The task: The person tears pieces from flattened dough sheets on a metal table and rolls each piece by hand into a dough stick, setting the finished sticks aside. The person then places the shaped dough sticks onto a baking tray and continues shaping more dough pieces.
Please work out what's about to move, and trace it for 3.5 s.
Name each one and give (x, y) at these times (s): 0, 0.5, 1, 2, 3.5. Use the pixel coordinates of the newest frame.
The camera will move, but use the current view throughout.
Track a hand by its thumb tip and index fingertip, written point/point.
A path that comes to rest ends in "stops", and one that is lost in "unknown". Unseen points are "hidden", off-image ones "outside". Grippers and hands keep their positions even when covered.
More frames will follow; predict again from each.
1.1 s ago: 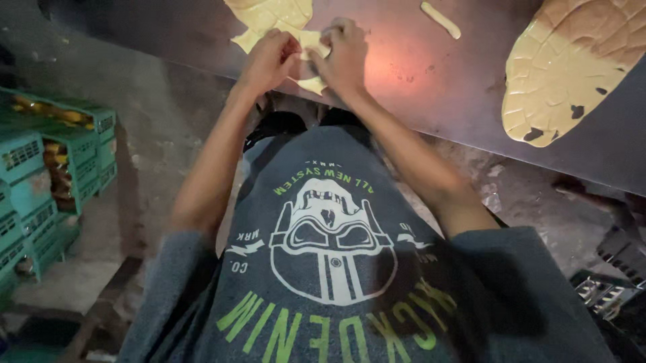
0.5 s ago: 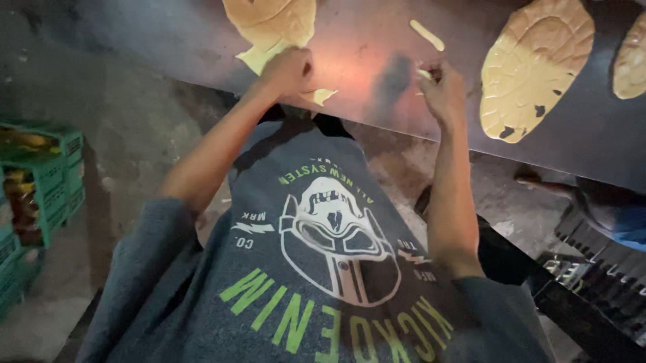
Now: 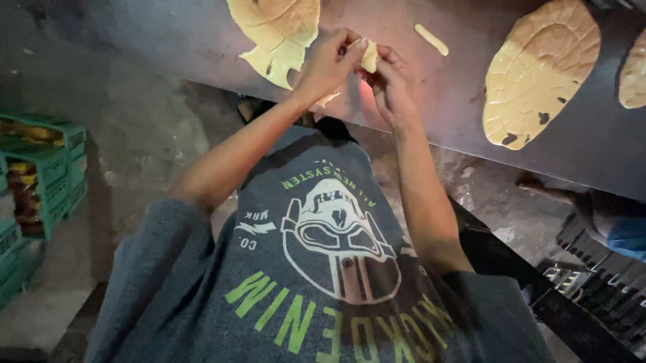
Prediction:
small pale yellow dough piece: (368, 55) (362, 53) (379, 36) (497, 83) (434, 45)
left hand: (364, 42)/(362, 45) (355, 51)/(357, 45) (370, 37)/(373, 42) (322, 66)/(326, 69) (302, 103)/(302, 92)
right hand: (376, 59)/(370, 51) (377, 38)/(370, 46) (411, 10)/(391, 34) (451, 83)/(487, 79) (350, 59)/(376, 26)

